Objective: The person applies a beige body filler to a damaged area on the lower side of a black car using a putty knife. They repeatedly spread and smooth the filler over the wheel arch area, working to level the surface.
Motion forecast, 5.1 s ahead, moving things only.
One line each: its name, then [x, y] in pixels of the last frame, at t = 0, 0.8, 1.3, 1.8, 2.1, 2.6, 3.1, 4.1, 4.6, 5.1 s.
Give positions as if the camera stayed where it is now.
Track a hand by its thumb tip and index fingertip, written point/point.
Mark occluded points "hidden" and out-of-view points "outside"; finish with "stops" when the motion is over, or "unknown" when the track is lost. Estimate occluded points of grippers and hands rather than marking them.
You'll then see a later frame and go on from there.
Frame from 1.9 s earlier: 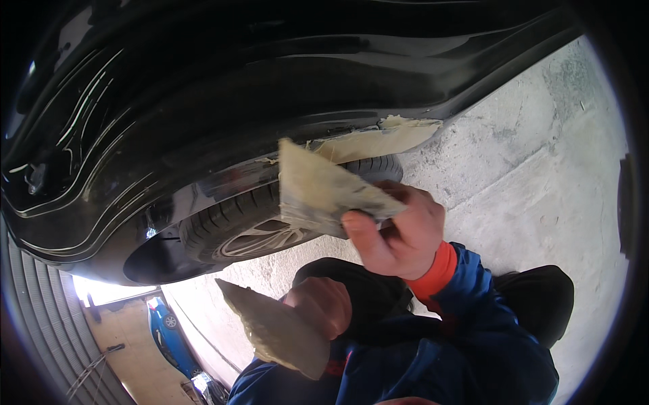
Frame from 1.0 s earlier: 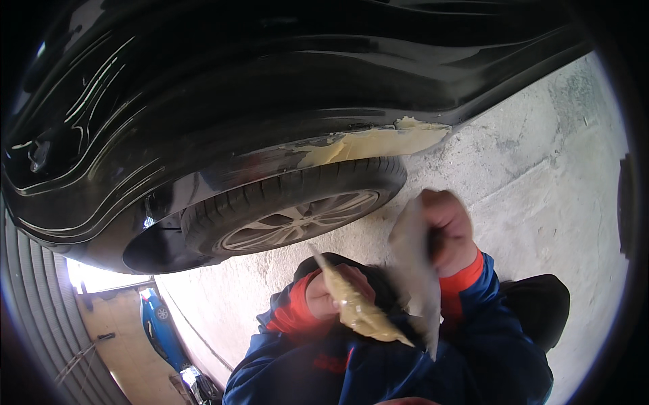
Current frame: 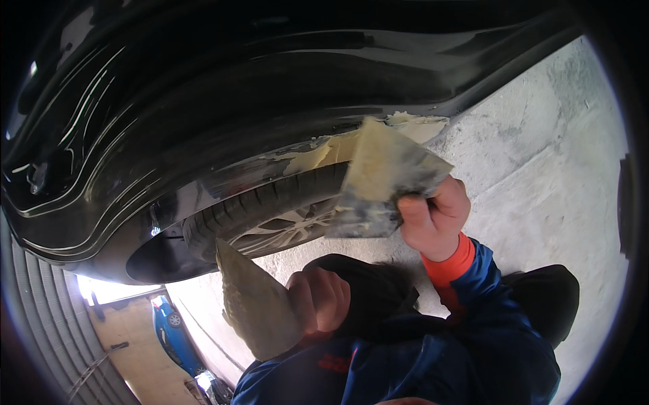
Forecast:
rectangular metal filler spreader: [383, 184] [367, 160] [385, 157] [404, 149] [415, 149] [423, 149] [434, 149] [433, 324] [419, 329] [439, 286]
wide triangular putty knife with handle: [257, 304] [264, 309] [249, 303] [250, 301] [252, 301] [258, 302] [262, 306] [408, 269] [399, 276] [409, 288]
left hand: [290, 323]/[304, 335] [302, 325]/[321, 330] [297, 323]/[311, 328] [301, 327]/[319, 329] [304, 327]/[321, 330] [309, 327]/[326, 330] [313, 332]/[330, 334] [361, 287]/[402, 283] [351, 296]/[395, 289] [352, 318]/[391, 320]
right hand: [381, 208]/[388, 175] [373, 175]/[400, 183] [387, 167]/[412, 181] [406, 157]/[425, 175] [419, 155]/[428, 168] [429, 151]/[433, 164] [443, 152]/[441, 164] [405, 247]/[407, 253] [391, 238]/[402, 250] [479, 358]/[494, 276]

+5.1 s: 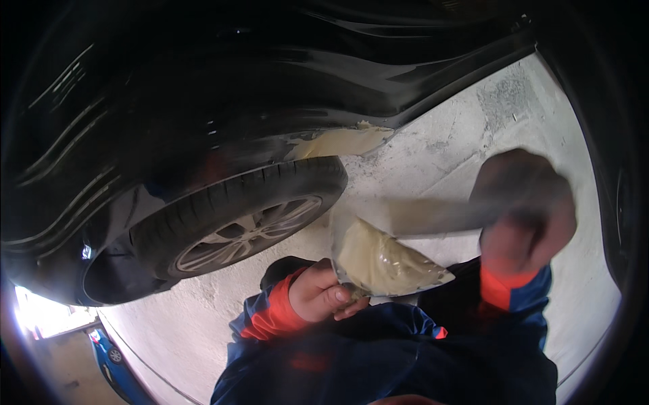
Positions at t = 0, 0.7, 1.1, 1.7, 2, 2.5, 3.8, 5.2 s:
rectangular metal filler spreader: [431, 216] [444, 143] [404, 171] [394, 165] [392, 165] [385, 167] [388, 167] [446, 210]
wide triangular putty knife with handle: [380, 261] [265, 304] [267, 304] [274, 296] [274, 297] [274, 299] [277, 297] [376, 250]
left hand: [338, 295]/[369, 295] [300, 314]/[313, 304] [304, 314]/[314, 304] [313, 308]/[320, 295] [313, 309]/[321, 295] [315, 314]/[321, 295] [319, 310]/[323, 293] [351, 272]/[386, 261]
right hand: [474, 252]/[463, 201] [444, 162]/[452, 146] [413, 182]/[427, 176] [410, 184]/[420, 180] [406, 183]/[417, 180] [400, 186]/[414, 183] [413, 180]/[419, 178] [473, 222]/[471, 207]

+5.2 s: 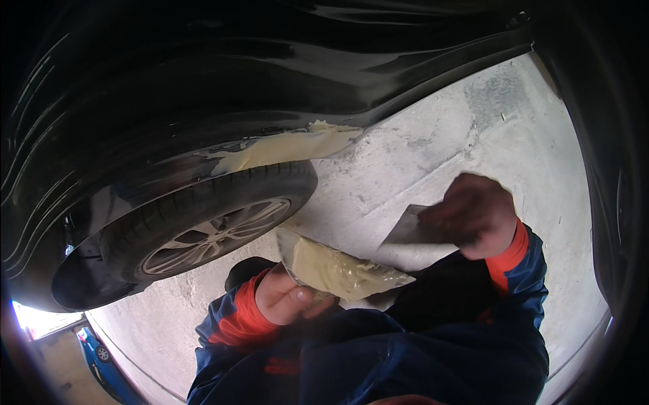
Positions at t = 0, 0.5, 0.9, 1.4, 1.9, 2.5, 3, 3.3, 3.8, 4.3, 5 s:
rectangular metal filler spreader: [418, 228] [443, 287] [406, 237] [434, 264] [432, 252] [464, 208] [444, 248] [425, 265] [444, 257] [434, 232] [429, 201]
wide triangular putty knife with handle: [335, 269] [391, 280] [360, 270] [318, 225] [319, 230] [324, 240] [361, 266] [350, 274] [320, 229] [325, 226] [273, 262]
left hand: [305, 295]/[347, 281] [346, 296]/[360, 309] [319, 296]/[366, 279] [300, 315]/[338, 264] [295, 312]/[331, 271] [293, 315]/[334, 270] [324, 304]/[354, 294] [322, 305]/[352, 288] [306, 294]/[332, 268] [318, 288]/[334, 278] [269, 309]/[304, 288]
right hand: [449, 245]/[449, 225] [394, 246]/[385, 268] [403, 204]/[407, 215] [452, 298]/[445, 296] [449, 279]/[444, 278] [472, 218]/[486, 211] [438, 262]/[450, 251] [439, 278]/[446, 271] [443, 309]/[427, 305] [428, 278]/[410, 271] [443, 209]/[442, 190]

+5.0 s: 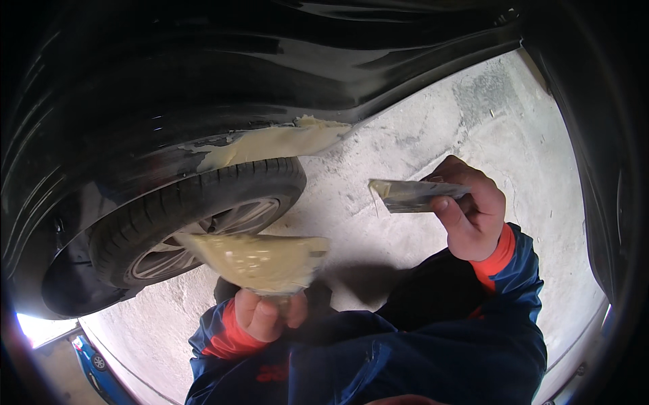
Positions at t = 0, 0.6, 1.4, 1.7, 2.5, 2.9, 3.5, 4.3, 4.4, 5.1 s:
rectangular metal filler spreader: [418, 195] [420, 216] [353, 155] [346, 155] [342, 158] [344, 156] [348, 159] [340, 156] [339, 155] [351, 158]
wide triangular putty knife with handle: [262, 261] [324, 260] [272, 320] [268, 325] [260, 327] stops
left hand: [259, 310]/[294, 288] [301, 306]/[337, 280] [276, 327]/[293, 315] [285, 330]/[298, 318] [283, 332]/[291, 318] stops
right hand: [433, 203]/[431, 184] [429, 216]/[431, 204] [380, 182]/[368, 155] [371, 180]/[359, 159] [360, 179]/[354, 162] [357, 180]/[356, 162] [363, 184]/[366, 162] [351, 183]/[350, 159] [350, 184]/[348, 160] [360, 188]/[359, 166]

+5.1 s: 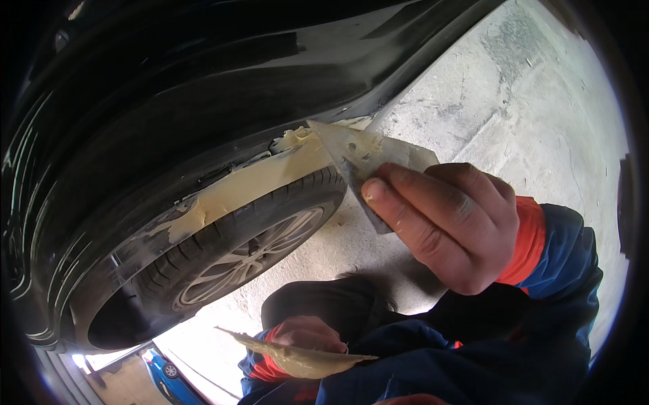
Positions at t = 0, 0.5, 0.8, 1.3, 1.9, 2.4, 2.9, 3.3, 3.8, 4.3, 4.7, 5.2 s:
rectangular metal filler spreader: [370, 167] [364, 169] [362, 168] [372, 167] [405, 301] [415, 193] [387, 210] [372, 206] [369, 183] [355, 170] [368, 175] [373, 166]
wide triangular putty knife with handle: [300, 358] [297, 359] [296, 358] [299, 358] [336, 303] [288, 346] [256, 352] [252, 352] [255, 356] [255, 353] [255, 351] [262, 346]
left hand: [323, 359]/[332, 344] [325, 359]/[331, 345] [326, 359]/[330, 345] [323, 359]/[331, 342] [321, 345]/[362, 321] [292, 340]/[323, 336] [307, 357]/[317, 344] [280, 347]/[291, 337] [309, 364]/[309, 348] [309, 362]/[311, 345] [307, 358]/[309, 342] [299, 356]/[321, 340]
right hand: [392, 202]/[379, 181] [381, 201]/[366, 181] [383, 198]/[368, 177] [398, 203]/[388, 179] [447, 289]/[435, 283] [428, 186]/[422, 151] [401, 205]/[404, 168] [386, 207]/[393, 163] [384, 207]/[394, 171] [385, 202]/[372, 182] [392, 204]/[384, 185] [398, 198]/[394, 180]

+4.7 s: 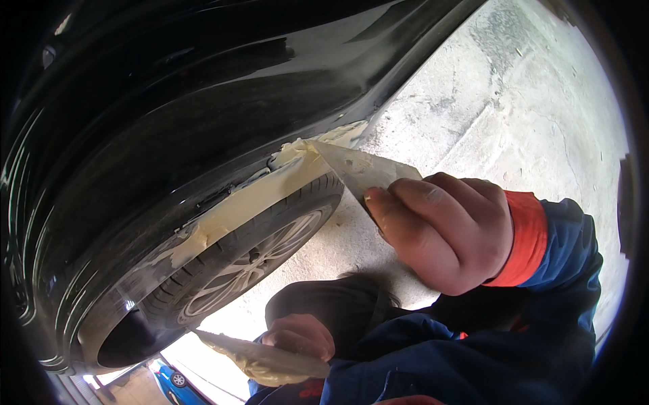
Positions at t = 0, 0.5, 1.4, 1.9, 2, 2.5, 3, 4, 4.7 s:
rectangular metal filler spreader: [368, 179] [372, 171] [384, 224] [354, 230] [353, 228] [362, 221] [368, 213] [378, 202] [422, 183]
wide triangular putty knife with handle: [265, 360] [271, 356] [277, 349] [271, 360] [273, 362] [275, 366] [275, 368] [271, 369] [275, 362]
left hand: [317, 363]/[318, 348] [309, 362]/[330, 345] [299, 357]/[328, 344] [319, 367]/[321, 351] [321, 369]/[322, 351] [312, 373]/[327, 353] [313, 376]/[327, 355] [313, 374]/[323, 356] [321, 368]/[327, 350]
right hand: [393, 207]/[385, 190] [399, 201]/[395, 185] [414, 238]/[405, 207] [366, 192]/[358, 192] [368, 190]/[357, 188] [378, 188]/[372, 193] [382, 176]/[377, 187] [392, 168]/[390, 180] [429, 133]/[416, 151]

